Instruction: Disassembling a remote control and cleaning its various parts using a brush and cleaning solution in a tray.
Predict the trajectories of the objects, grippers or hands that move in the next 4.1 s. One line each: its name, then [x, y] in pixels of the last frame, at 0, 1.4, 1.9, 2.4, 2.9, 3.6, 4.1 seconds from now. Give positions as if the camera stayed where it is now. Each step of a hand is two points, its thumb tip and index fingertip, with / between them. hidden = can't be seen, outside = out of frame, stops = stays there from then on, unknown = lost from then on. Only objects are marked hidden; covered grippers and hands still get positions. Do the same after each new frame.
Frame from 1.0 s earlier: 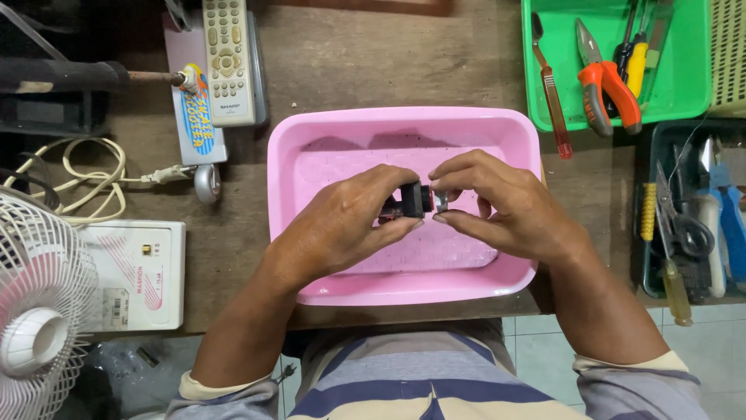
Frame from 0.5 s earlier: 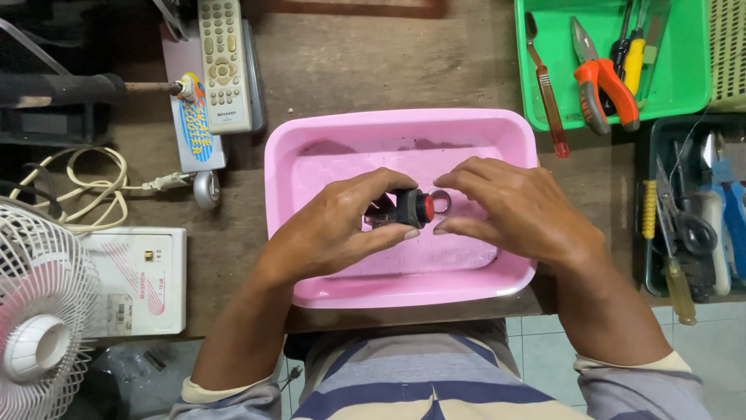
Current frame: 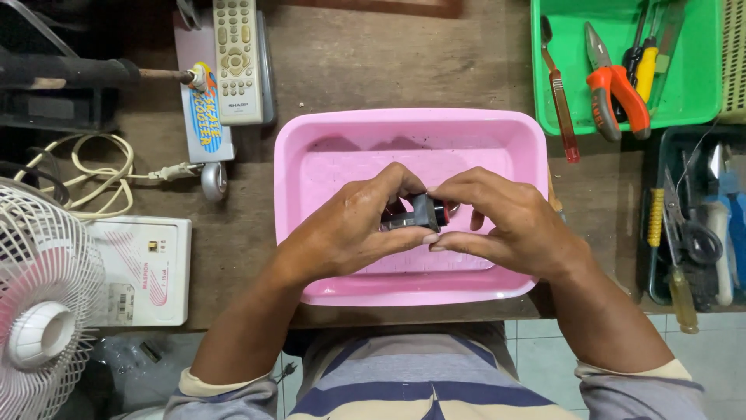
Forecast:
black push-button switch with red cap: [420, 213] [443, 209] [435, 202] [427, 216] [424, 221] [429, 226] [446, 217]
left hand: [425, 234]/[420, 193] [445, 223]/[457, 178] [441, 226]/[443, 175] [440, 237]/[433, 203] [432, 240]/[429, 212] [418, 187]/[427, 227] [418, 226]/[437, 177]
right hand: [435, 242]/[430, 197] [451, 223]/[449, 185] [456, 228]/[453, 173] [443, 247]/[439, 189] [447, 245]/[437, 203] [454, 231]/[431, 198] [470, 208]/[442, 200]

